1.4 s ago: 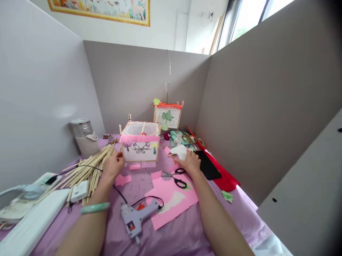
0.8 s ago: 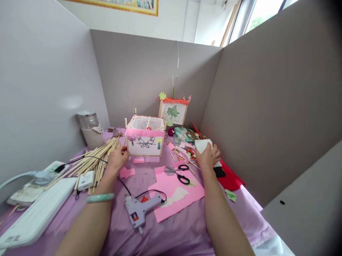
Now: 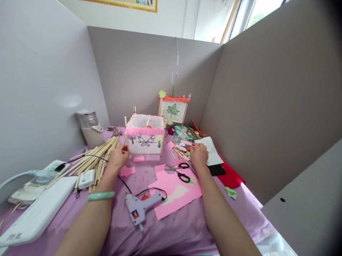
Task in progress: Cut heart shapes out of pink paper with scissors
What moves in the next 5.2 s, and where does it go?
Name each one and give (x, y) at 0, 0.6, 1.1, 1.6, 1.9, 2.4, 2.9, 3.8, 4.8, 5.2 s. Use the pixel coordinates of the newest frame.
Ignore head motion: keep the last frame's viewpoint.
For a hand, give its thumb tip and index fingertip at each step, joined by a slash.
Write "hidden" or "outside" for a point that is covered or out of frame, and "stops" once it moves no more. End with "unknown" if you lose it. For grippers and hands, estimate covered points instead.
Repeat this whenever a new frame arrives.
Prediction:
small pink paper square: (130, 171) (130, 171) (130, 171) (130, 171) (130, 171) (131, 171) (139, 156) (149, 160) (154, 159) (151, 157)
tiny pale pink paper cutout: hidden hidden (183, 141) (181, 144) (175, 146) (168, 152) (164, 151) (158, 158) hidden hidden
left hand: (127, 151)/(129, 148) (122, 151)/(125, 147) (122, 150)/(125, 147) (121, 150)/(124, 148) (123, 156)/(125, 157) (128, 177)/(129, 170) (141, 155)/(142, 159) (152, 159)/(153, 158) (154, 163)/(156, 159) (152, 158)/(151, 159)
right hand: (191, 147)/(193, 145) (183, 144)/(183, 146) (185, 141)/(184, 140) (180, 145)/(178, 149) (175, 149)/(174, 153) (170, 153)/(170, 159) (167, 153)/(166, 160) (161, 157)/(158, 157) (155, 158)/(159, 161) (152, 162)/(155, 160)

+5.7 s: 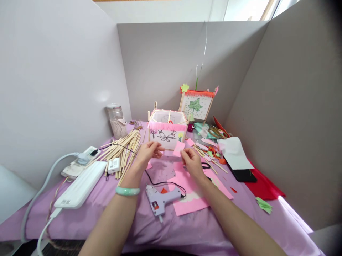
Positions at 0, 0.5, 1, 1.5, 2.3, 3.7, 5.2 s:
small pink paper square: (179, 149) (170, 163) stops
small folded pink paper piece: (158, 153) (158, 153) (159, 153) (173, 151) (173, 151) (173, 153) (171, 155)
left hand: (160, 142)/(161, 146) (151, 153)/(152, 153) (156, 155)/(155, 154) (170, 152)/(169, 155) (172, 153)/(170, 157) (173, 156)/(170, 158) (173, 156)/(167, 159)
right hand: (181, 151)/(183, 155) (174, 162)/(176, 169) (177, 159)/(179, 167) (178, 154)/(176, 161) (182, 151)/(178, 158) (175, 158)/(178, 163) (174, 160)/(176, 166)

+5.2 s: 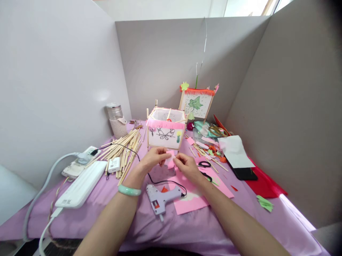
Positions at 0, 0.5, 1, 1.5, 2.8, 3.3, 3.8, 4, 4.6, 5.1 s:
lavender hot glue gun: (161, 197) (161, 197) (161, 197) (145, 178) (128, 164) stops
black-handled scissors: (203, 168) (203, 168) (203, 168) (203, 168) (206, 169) (200, 158) (185, 150) (186, 151) (179, 158) (172, 163)
small folded pink paper piece: (171, 154) (170, 154) (164, 145) (114, 132) (172, 151) (170, 149) (173, 148) (177, 151) (170, 148) (167, 147)
left hand: (173, 155)/(168, 158) (172, 155)/(169, 157) (163, 146)/(161, 150) (114, 136)/(111, 136) (171, 151)/(170, 153) (169, 149)/(167, 152) (170, 149)/(168, 151) (177, 153)/(174, 157) (171, 150)/(168, 155) (168, 148)/(166, 153)
right hand: (174, 159)/(177, 165) (174, 156)/(179, 161) (169, 171)/(172, 170) (151, 182)/(151, 175) (211, 174)/(210, 172) (196, 166)/(195, 155) (177, 155)/(184, 147) (178, 154)/(184, 150) (173, 162)/(177, 153) (167, 167)/(167, 161)

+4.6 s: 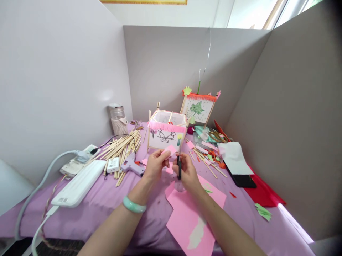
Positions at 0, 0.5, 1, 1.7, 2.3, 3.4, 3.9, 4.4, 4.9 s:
black-handled scissors: (180, 161) (171, 166) (171, 164) (171, 164) (171, 164) (172, 166) (172, 169) (173, 170) (175, 172)
small folded pink paper piece: (171, 151) (167, 150) (168, 150) (168, 150) (168, 150) (166, 150) (167, 153) (166, 154) (166, 156)
left hand: (172, 152)/(168, 157) (169, 151)/(166, 155) (169, 151)/(166, 154) (169, 151)/(166, 155) (169, 151)/(166, 154) (169, 151)/(164, 155) (168, 153)/(164, 157) (167, 155)/(163, 158) (166, 157)/(164, 161)
right hand: (173, 164)/(177, 156) (167, 170)/(167, 164) (167, 168)/(167, 164) (166, 168)/(167, 164) (166, 168)/(167, 164) (169, 171)/(168, 166) (170, 173)/(169, 169) (171, 176)/(170, 170) (174, 178)/(171, 171)

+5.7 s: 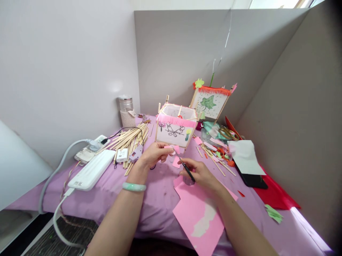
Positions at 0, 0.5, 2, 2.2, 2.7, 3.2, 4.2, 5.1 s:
black-handled scissors: (184, 166) (182, 166) (180, 165) (180, 165) (181, 165) (181, 164) (191, 156) (193, 156)
small folded pink paper piece: (174, 150) (175, 148) (176, 146) (176, 146) (175, 147) (174, 147) (179, 158) (182, 152)
left hand: (174, 152)/(171, 154) (175, 150)/(171, 153) (177, 148)/(172, 148) (177, 148)/(172, 149) (175, 148)/(173, 148) (173, 150)/(168, 149) (184, 163)/(181, 164) (185, 157)/(181, 158)
right hand: (180, 172)/(178, 164) (178, 171)/(176, 164) (174, 167)/(174, 163) (174, 166)/(174, 162) (174, 167)/(175, 164) (175, 168)/(175, 165) (183, 161)/(186, 152) (184, 157)/(189, 152)

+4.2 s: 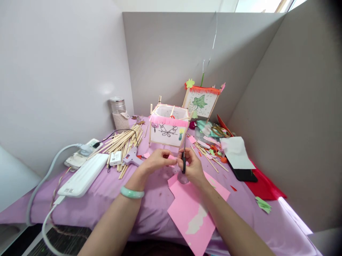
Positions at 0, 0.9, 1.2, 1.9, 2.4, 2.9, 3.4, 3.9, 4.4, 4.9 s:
black-handled scissors: (184, 155) (186, 155) (187, 153) (180, 156) (177, 164) stops
small folded pink paper piece: (173, 158) (175, 152) (176, 152) (171, 149) (167, 149) (168, 149) (167, 150) (167, 151) stops
left hand: (177, 162)/(175, 163) (178, 157)/(174, 158) (177, 152)/(173, 157) (173, 151)/(171, 152) (169, 150)/(166, 151) (168, 152)/(164, 154) stops
right hand: (177, 160)/(179, 152) (177, 156)/(182, 151) (178, 156)/(183, 151) (174, 159)/(176, 154) (173, 169)/(170, 162) (173, 170)/(169, 163) (173, 170)/(169, 163) stops

